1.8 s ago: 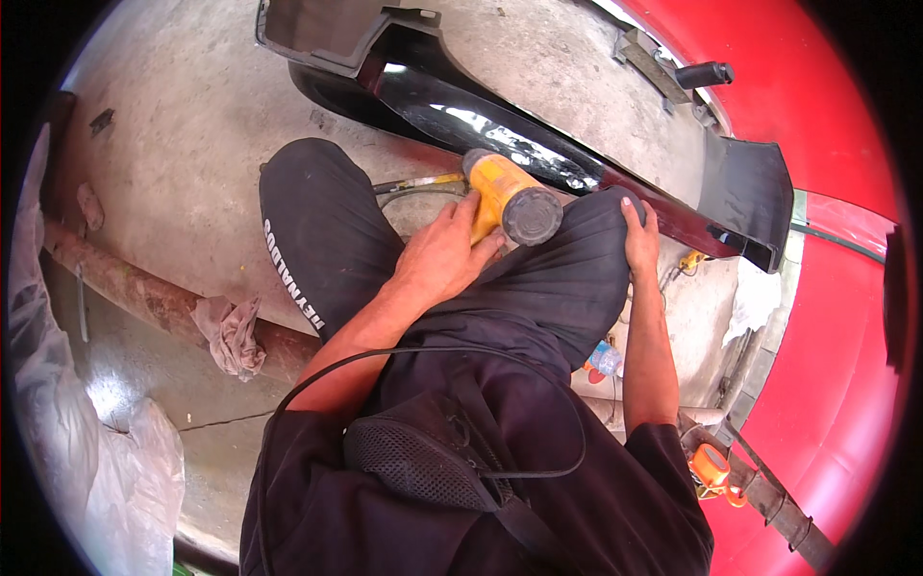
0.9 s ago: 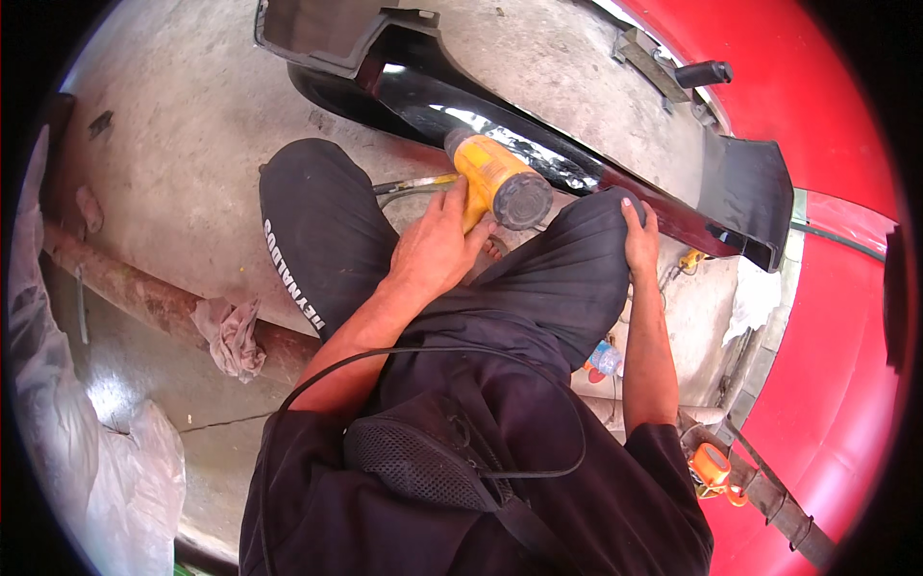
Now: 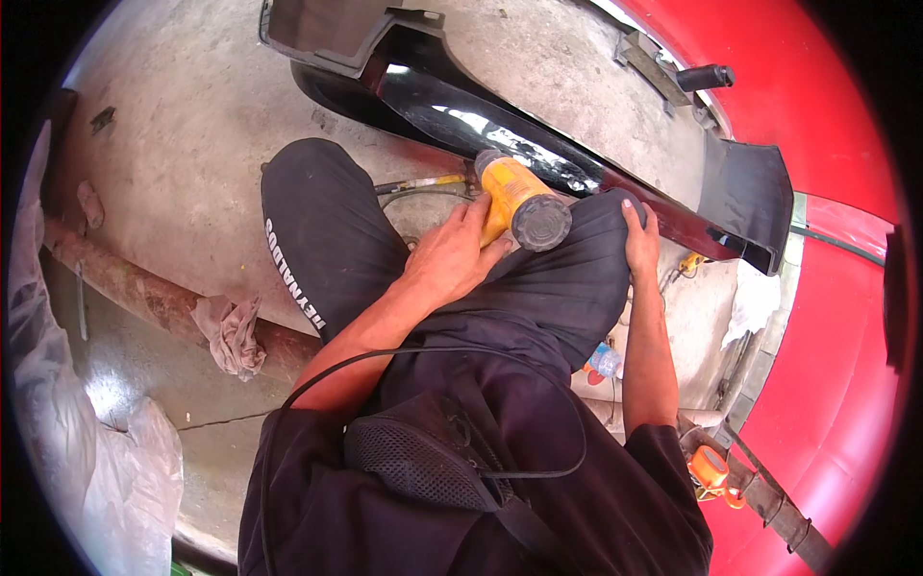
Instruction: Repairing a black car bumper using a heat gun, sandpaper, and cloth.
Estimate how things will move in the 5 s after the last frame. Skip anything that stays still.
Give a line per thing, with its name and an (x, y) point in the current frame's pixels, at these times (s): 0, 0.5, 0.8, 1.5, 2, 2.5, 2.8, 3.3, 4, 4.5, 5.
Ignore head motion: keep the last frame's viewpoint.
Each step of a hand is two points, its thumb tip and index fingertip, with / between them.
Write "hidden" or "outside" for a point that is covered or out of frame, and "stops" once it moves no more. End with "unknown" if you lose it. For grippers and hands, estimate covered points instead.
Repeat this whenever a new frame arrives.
yellow heat gun: (513, 197) (503, 189) (510, 189) (506, 192) (515, 183) (78, 136) (153, 213) (252, 236) (273, 196) stops
small gray sanding block: hidden hidden hidden hidden hidden (460, 238) (460, 238) (472, 248) (438, 190) (436, 142) (438, 133)
left hand: (503, 240)/(478, 195) (495, 234)/(470, 191) (504, 235)/(478, 189) (498, 239)/(472, 191) (504, 231)/(481, 180) (128, 104)/(114, 118) (178, 204)/(181, 203) (230, 266)/(236, 263) (448, 193)/(451, 148) (435, 116)/(436, 126) (458, 146)/(437, 131)

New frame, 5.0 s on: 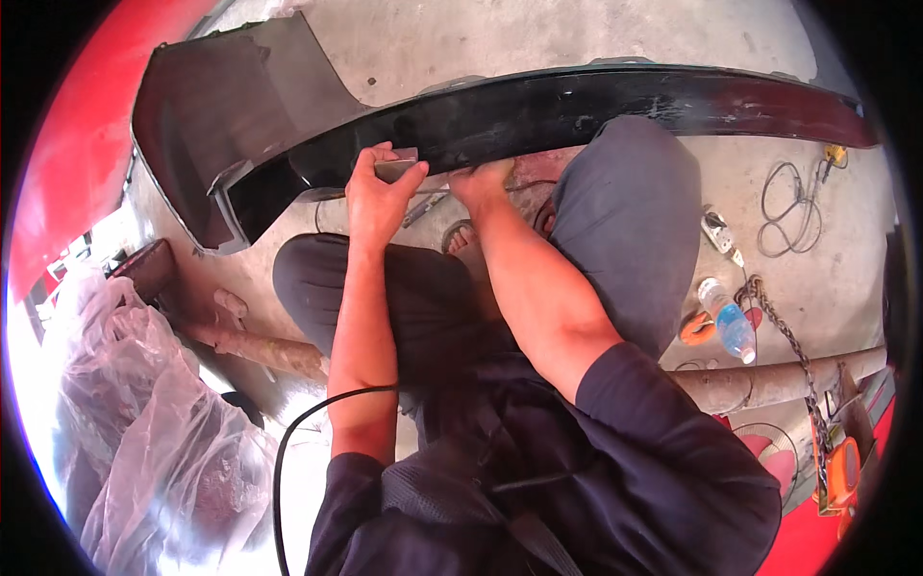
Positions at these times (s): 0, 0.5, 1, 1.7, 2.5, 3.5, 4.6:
small gray sanding block: (397, 166) (410, 158) (429, 167) (419, 159) (406, 148) hidden hidden
left hand: (423, 166)/(398, 160) (421, 146)/(400, 153) (415, 114)/(410, 145) (450, 115)/(434, 141) (396, 85)/(396, 113) (528, 114)/(513, 133) (480, 121)/(462, 143)
right hand: (506, 130)/(482, 115) (502, 130)/(480, 111) (502, 128)/(478, 107) (510, 128)/(484, 108) (512, 123)/(481, 102) (532, 132)/(498, 120) (524, 134)/(496, 116)

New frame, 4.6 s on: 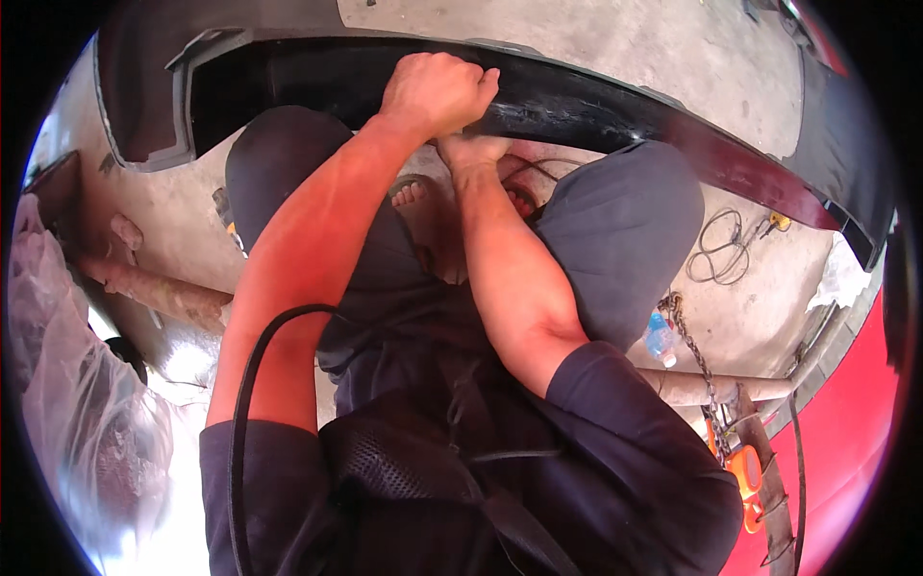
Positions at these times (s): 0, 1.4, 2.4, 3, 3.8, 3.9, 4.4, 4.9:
small gray sanding block: hidden hidden (394, 113) (450, 185) (492, 150) (483, 161) (492, 162) (481, 191)
crumpled whitish cloth: (253, 332) (253, 332) (253, 332) (253, 332) (271, 208) (402, 108) (494, 109) (448, 94)
left hand: (493, 76)/(459, 92) (530, 83)/(501, 93) (381, 44)/(393, 60) (223, 278)/(214, 270) (276, 257)/(238, 202) (364, 160)/(347, 99) (471, 131)/(514, 106) (466, 128)/(435, 102)
right hand: (514, 105)/(491, 78) (507, 106)/(481, 80) (511, 115)/(485, 120) (424, 159)/(447, 130) (492, 124)/(534, 104) (490, 127)/(504, 119) (508, 135)/(501, 126) (477, 165)/(480, 129)

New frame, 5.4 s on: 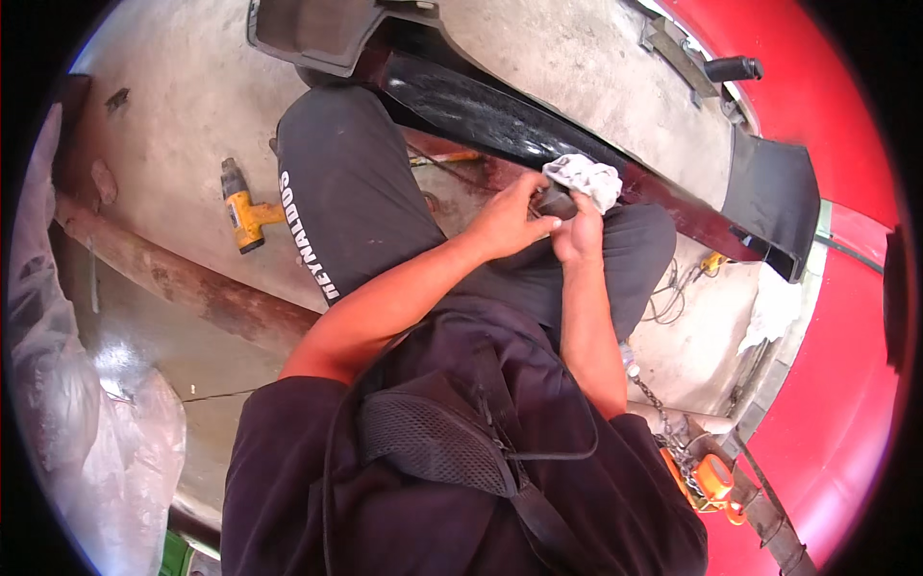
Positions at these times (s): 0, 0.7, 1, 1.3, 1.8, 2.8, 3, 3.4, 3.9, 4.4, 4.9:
small gray sanding block: (552, 203) (487, 183) (503, 179) (510, 180) (497, 174) (467, 161) (431, 148) (405, 105) (445, 133) stops
crumpled whitish cloth: (584, 180) (512, 121) (524, 128) (598, 156) (531, 119) (613, 137) (597, 149) (617, 155) stops
left hand: (557, 225)/(544, 179) (501, 186)/(487, 174) (510, 190)/(495, 170) (517, 189)/(502, 169) (522, 196)/(508, 178) (459, 141)/(460, 144) (429, 127)/(424, 127) (429, 98)/(406, 91) (462, 129)/(436, 119) (470, 133)/(436, 124) (469, 139)/(440, 117)
right hand: (572, 188)/(564, 171) (482, 147)/(503, 117) (500, 146)/(532, 139) (577, 168)/(609, 168) (511, 146)/(536, 118) (623, 166)/(633, 142) (605, 178)/(628, 150) (539, 108)/(559, 89) (430, 88)/(451, 99) (435, 92)/(459, 101) (422, 81)/(442, 95)

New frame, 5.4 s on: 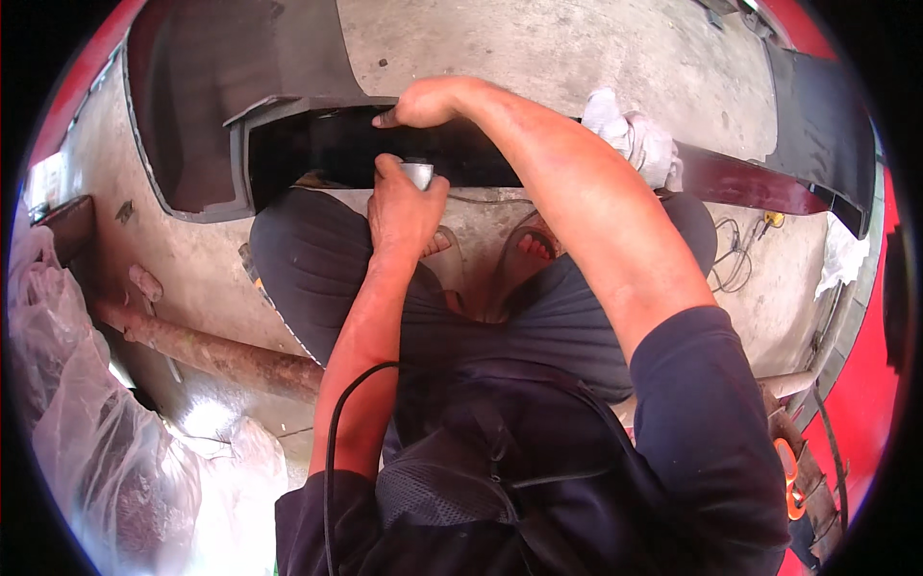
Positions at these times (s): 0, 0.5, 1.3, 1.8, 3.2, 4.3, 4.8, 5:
small gray sanding block: (417, 174) (425, 171) (435, 159) (441, 161) (428, 149) (433, 153) (442, 146) (441, 185)
left hand: (438, 179)/(396, 166) (443, 172)/(403, 163) (449, 164)/(411, 150) (456, 166)/(417, 151) (452, 152)/(410, 136) (448, 160)/(409, 145) (445, 160)/(406, 143) (452, 193)/(420, 175)

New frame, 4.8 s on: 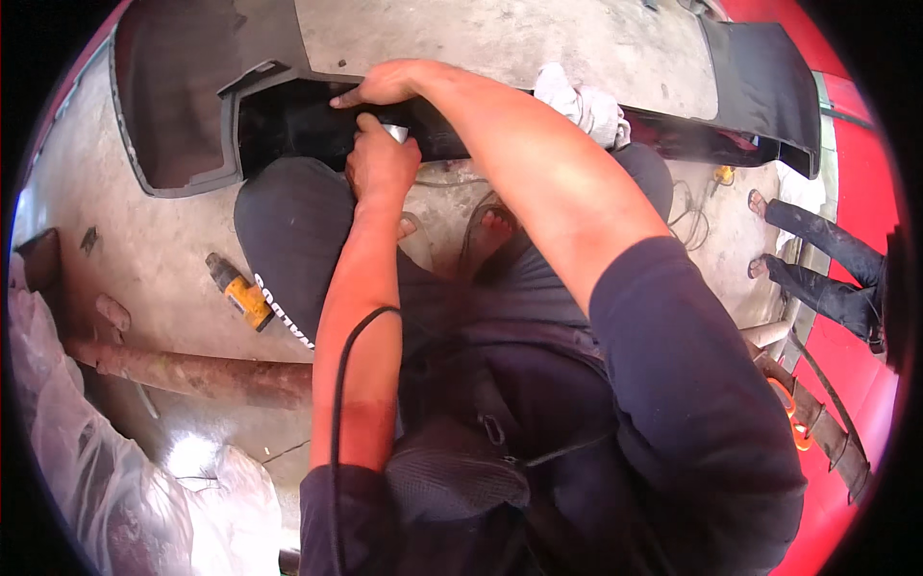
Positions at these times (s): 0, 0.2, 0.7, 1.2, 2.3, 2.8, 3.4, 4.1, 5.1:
small gray sanding block: (395, 134) (398, 170) (418, 151) (431, 129) hidden (392, 161) (437, 209) (461, 234) (462, 232)
crumpled whitish cloth: (584, 108) (584, 108) (584, 108) (584, 108) (584, 108) (584, 108) (513, 114) (430, 134) (424, 132)
left hand: (400, 147)/(362, 136) (410, 175)/(377, 163) (430, 161)/(395, 145) (435, 135)/(401, 119) (391, 146)/(358, 132) (398, 171)/(368, 154) (431, 216)/(415, 188) (450, 237)/(452, 209) (448, 239)/(450, 214)
right hand: (322, 117)/(337, 97) (341, 118)/(373, 103) (364, 116)/(400, 103) (347, 113)/(373, 99) (324, 123)/(348, 107) (407, 80)/(425, 66) (489, 142)/(496, 119) (460, 158)/(438, 140) (448, 159)/(448, 119)

